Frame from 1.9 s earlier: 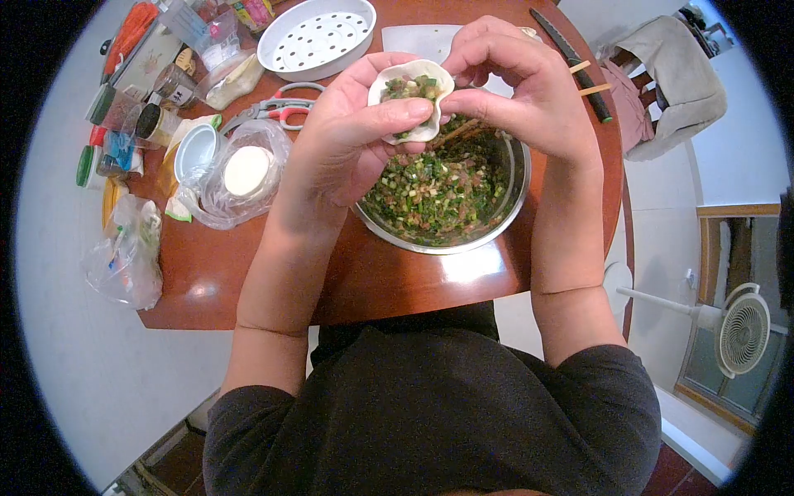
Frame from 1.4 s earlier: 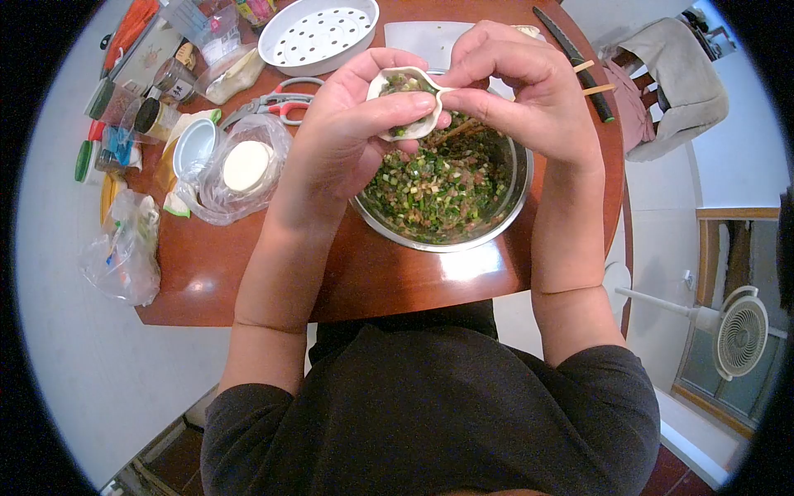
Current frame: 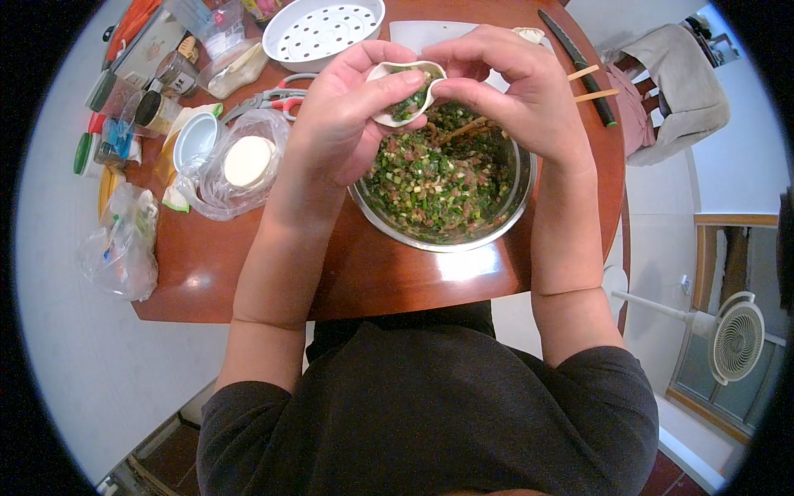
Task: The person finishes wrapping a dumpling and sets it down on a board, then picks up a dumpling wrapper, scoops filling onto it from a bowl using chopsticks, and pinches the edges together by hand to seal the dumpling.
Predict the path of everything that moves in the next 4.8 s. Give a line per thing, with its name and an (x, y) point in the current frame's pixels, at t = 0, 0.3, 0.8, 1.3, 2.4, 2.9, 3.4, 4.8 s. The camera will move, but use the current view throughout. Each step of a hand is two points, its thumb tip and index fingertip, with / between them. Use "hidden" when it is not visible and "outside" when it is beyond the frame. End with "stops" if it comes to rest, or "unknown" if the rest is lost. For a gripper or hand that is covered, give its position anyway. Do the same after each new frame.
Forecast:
dumpling with green filling: (407, 92) (401, 97) (408, 91) (403, 83) (400, 97) (408, 96) (424, 78) (419, 95)
right hand: (442, 88)/(431, 57) (441, 86)/(435, 63) (446, 75)/(442, 65) (441, 94)/(443, 85) (433, 84)/(432, 69) (438, 81)/(440, 74) (457, 76)/(445, 62) (438, 83)/(434, 70)

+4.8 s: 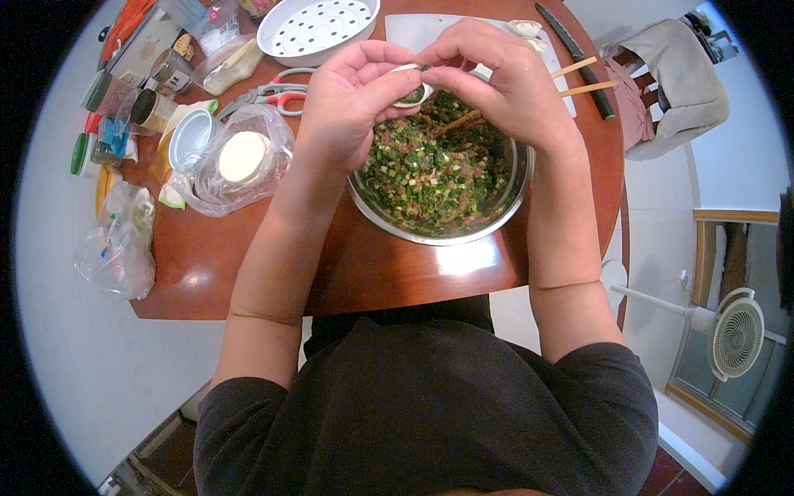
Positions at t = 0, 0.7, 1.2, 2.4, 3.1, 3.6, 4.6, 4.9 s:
dumpling with green filling: (412, 87) (414, 76) (409, 80) (433, 86) (438, 86) (434, 88) (396, 118) (403, 143)
left hand: (408, 72)/(409, 58) (397, 65)/(407, 54) (404, 65)/(408, 57) (415, 80)/(415, 74) (411, 77)/(412, 66) (404, 75)/(411, 66) (359, 106)/(391, 96) (379, 119)/(413, 95)
right hand: (431, 74)/(427, 60) (436, 71)/(437, 61) (428, 76)/(432, 68) (447, 70)/(444, 65) (457, 72)/(453, 70) (456, 76)/(449, 70) (425, 96)/(422, 91) (421, 111)/(405, 100)

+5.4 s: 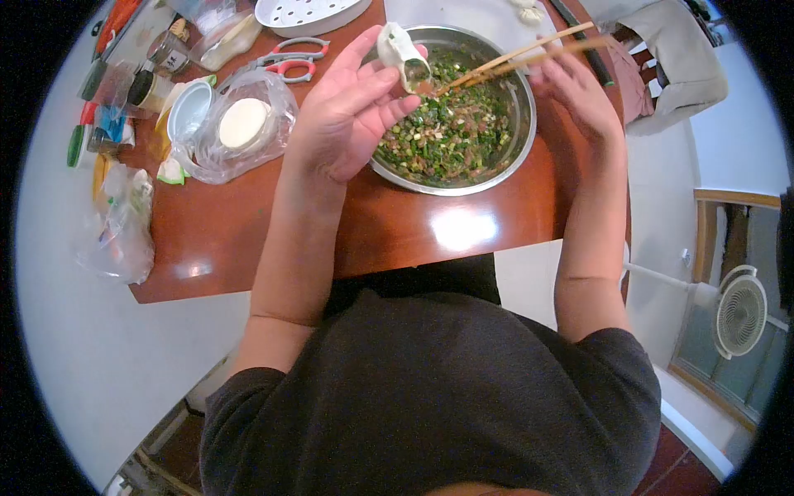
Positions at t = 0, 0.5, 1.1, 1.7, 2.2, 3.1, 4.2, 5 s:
dumpling with green filling: (403, 57) (393, 62) (392, 66) (390, 69) (388, 66) (375, 60) (379, 61) (385, 66)
pair of wooden chopsticks: (521, 57) (537, 56) (551, 61) (534, 64) (508, 54) (535, 58) (551, 63) (552, 62)
left hand: (385, 66)/(392, 28) (389, 72)/(376, 33) (383, 77)/(366, 43) (391, 82)/(378, 47) (383, 77)/(374, 45) (383, 74)/(357, 44) (393, 76)/(368, 43) (399, 82)/(379, 48)
right hand: (541, 55)/(528, 51) (528, 59)/(506, 41) (606, 55)/(573, 44) (583, 56)/(553, 47) (563, 45)/(534, 38) (568, 44)/(546, 45) stops

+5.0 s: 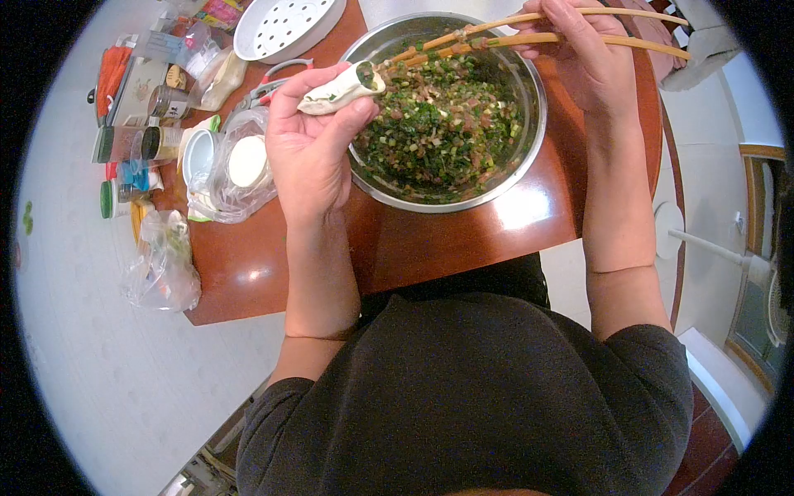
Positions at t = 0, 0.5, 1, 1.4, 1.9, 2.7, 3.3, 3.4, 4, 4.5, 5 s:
dumpling with green filling: (342, 88) (346, 84) (356, 81) (404, 85) (379, 58) (381, 26) (365, 51) (363, 51) (360, 31) (368, 56) (380, 61)
pair of wooden chopsticks: (540, 29) (535, 39) (503, 44) stops
left hand: (362, 102)/(331, 70) (331, 98)/(324, 62) (327, 94)/(342, 56) (374, 72)/(417, 14) (338, 35)/(391, 21) (330, 48)/(341, 37) (344, 57)/(342, 47) (340, 58)/(337, 52) (324, 38)/(349, 24) (327, 48)/(340, 41) (339, 53)/(343, 47)
right hand: (554, 1)/(536, 7) (528, 8)/(521, 25) (571, 71)/(568, 73) (445, 39)/(382, 25) (397, 30)/(389, 35) outside/(390, 6) (371, 34)/(370, 27) (371, 34)/(369, 27) (371, 11)/(370, 9) (373, 34)/(359, 34) (371, 37)/(362, 36)

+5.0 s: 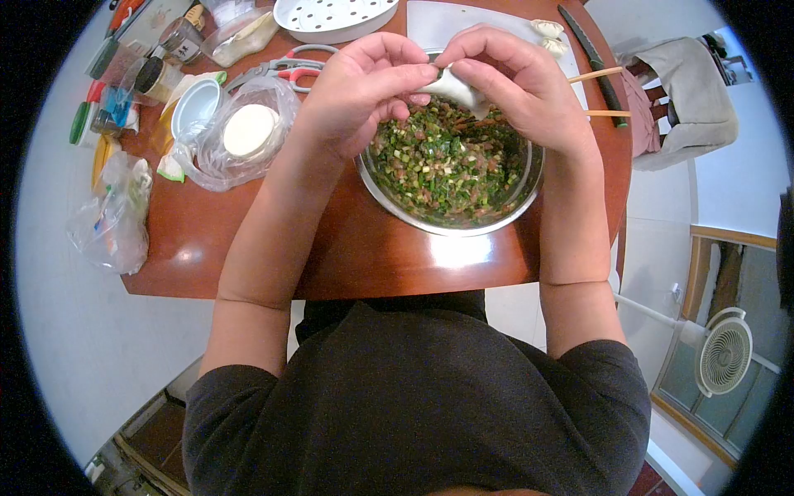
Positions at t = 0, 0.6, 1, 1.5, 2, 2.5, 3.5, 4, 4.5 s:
dumpling with green filling: (453, 89) (459, 87) (457, 52) (446, 56) (447, 79) (447, 85) (448, 84) (450, 92) (409, 83)
left hand: (424, 67)/(422, 61) (434, 75)/(430, 65) (446, 63)/(462, 50) (441, 71)/(455, 54) (418, 52)/(439, 51) (427, 69)/(422, 59) (427, 73)/(427, 66) (422, 77)/(423, 69) (364, 62)/(373, 47)
right hand: (457, 67)/(446, 61) (463, 68)/(457, 62) (478, 36)/(467, 26) (467, 75)/(461, 59) (456, 67)/(464, 61) (451, 69)/(448, 56) (452, 64)/(456, 58) (453, 70)/(443, 50) (432, 131)/(414, 95)

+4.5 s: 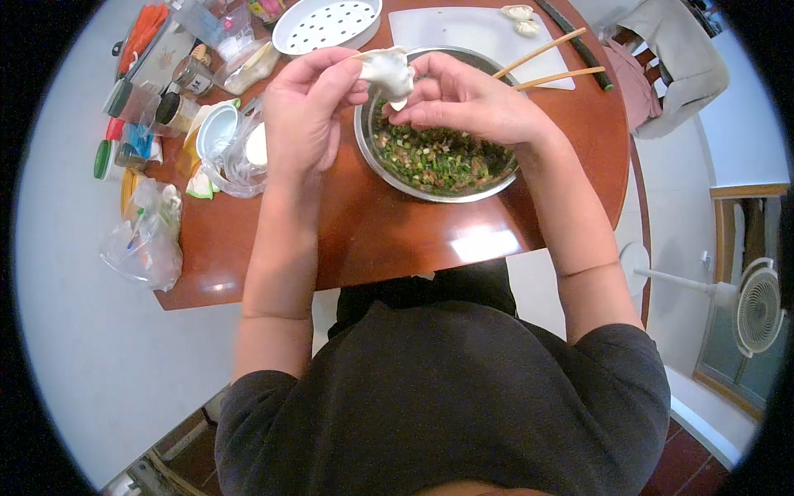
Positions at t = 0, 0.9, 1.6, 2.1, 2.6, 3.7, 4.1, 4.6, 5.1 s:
dumpling with green filling: (387, 73) (401, 98) (401, 109) (410, 122) (411, 121) (404, 134) (409, 131) (406, 134) (405, 116)
left hand: (348, 62)/(354, 51) (371, 110)/(371, 95) (387, 122)/(386, 98) (396, 128)/(397, 111) (399, 126)/(398, 111) (409, 144)/(406, 122) (400, 131)/(397, 122) (399, 141)/(400, 122) (409, 131)/(392, 93)
right hand: (413, 108)/(396, 84) (438, 91)/(434, 90) (423, 109)/(420, 101) (424, 119)/(412, 106) (428, 114)/(423, 107) (427, 131)/(422, 122) (428, 132)/(428, 128) (422, 131)/(411, 117) (431, 111)/(426, 104)

